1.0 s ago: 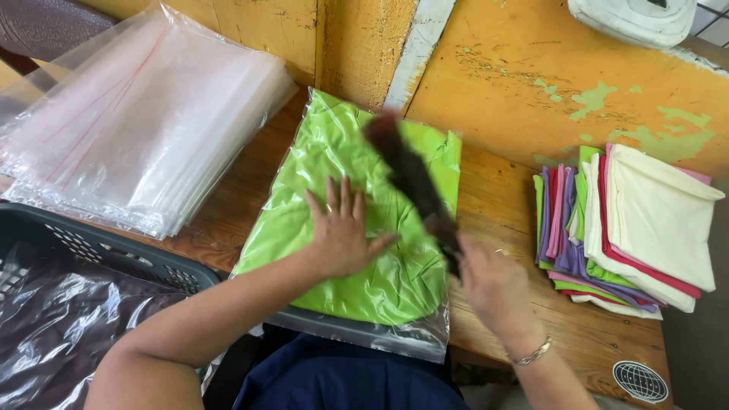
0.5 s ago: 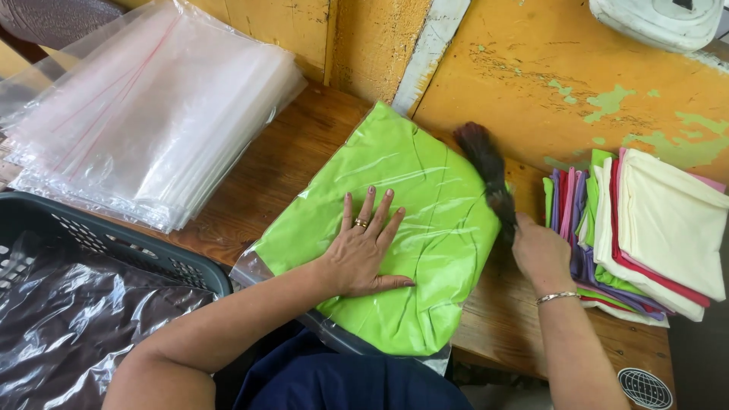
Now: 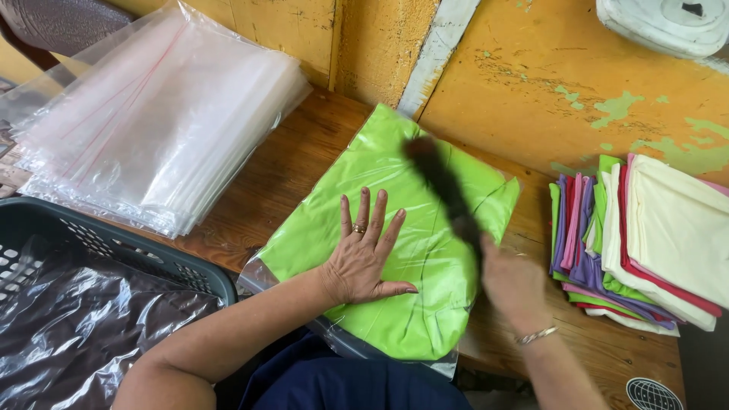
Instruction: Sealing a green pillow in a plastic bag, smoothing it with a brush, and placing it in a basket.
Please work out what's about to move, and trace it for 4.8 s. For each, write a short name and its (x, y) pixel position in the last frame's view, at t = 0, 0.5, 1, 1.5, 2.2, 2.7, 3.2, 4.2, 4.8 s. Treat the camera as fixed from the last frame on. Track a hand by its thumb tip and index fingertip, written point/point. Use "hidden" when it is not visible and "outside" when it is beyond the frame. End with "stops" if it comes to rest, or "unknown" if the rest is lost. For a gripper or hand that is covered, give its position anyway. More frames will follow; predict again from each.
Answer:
green pillow in clear plastic bag: (385, 239) (388, 231) (389, 227) (392, 233) (386, 230) (408, 218) (404, 229) (375, 250) (369, 240)
dark hand brush: (448, 196) (396, 226) (354, 239) (371, 192) (466, 158) (456, 201) (520, 189) (521, 184) hidden
left hand: (416, 296)/(405, 210) (421, 280)/(382, 248) (432, 292)/(417, 250) (412, 299)/(410, 243) (409, 318)/(405, 255) (415, 268)/(403, 216) (383, 290)/(385, 242) (354, 311)/(337, 305) (305, 301)/(295, 316)
right hand: (491, 259)/(486, 239) (447, 287)/(441, 260) (433, 279)/(412, 259) (432, 232)/(413, 215) (487, 205)/(496, 207) (494, 272)/(498, 254) (547, 234)/(551, 223) (487, 214)/(496, 193) (454, 204)/(460, 187)

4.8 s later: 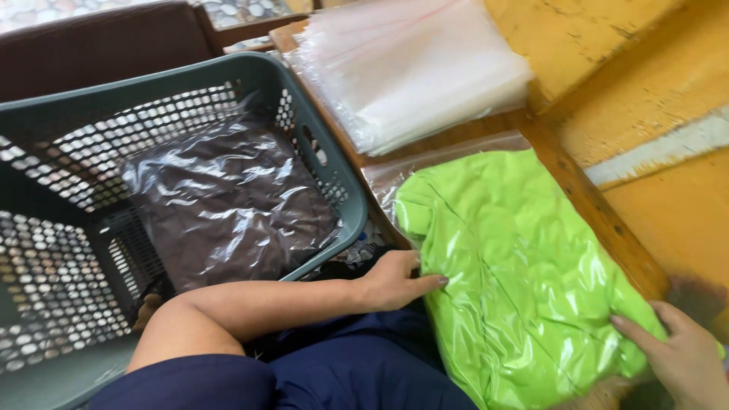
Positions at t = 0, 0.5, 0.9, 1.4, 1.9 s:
green pillow in clear plastic bag: (518, 279) (470, 146) (247, 150) (258, 187) (259, 188)
left hand: (445, 278)/(423, 281) (362, 198)/(334, 186) (157, 130)/(148, 126) (185, 210)/(181, 203) (277, 130)/(267, 112)
right hand: (617, 317)/(631, 309) (554, 259)/(577, 232) (353, 198)/(374, 187) (333, 223)/(347, 224) (333, 221)/(348, 216)

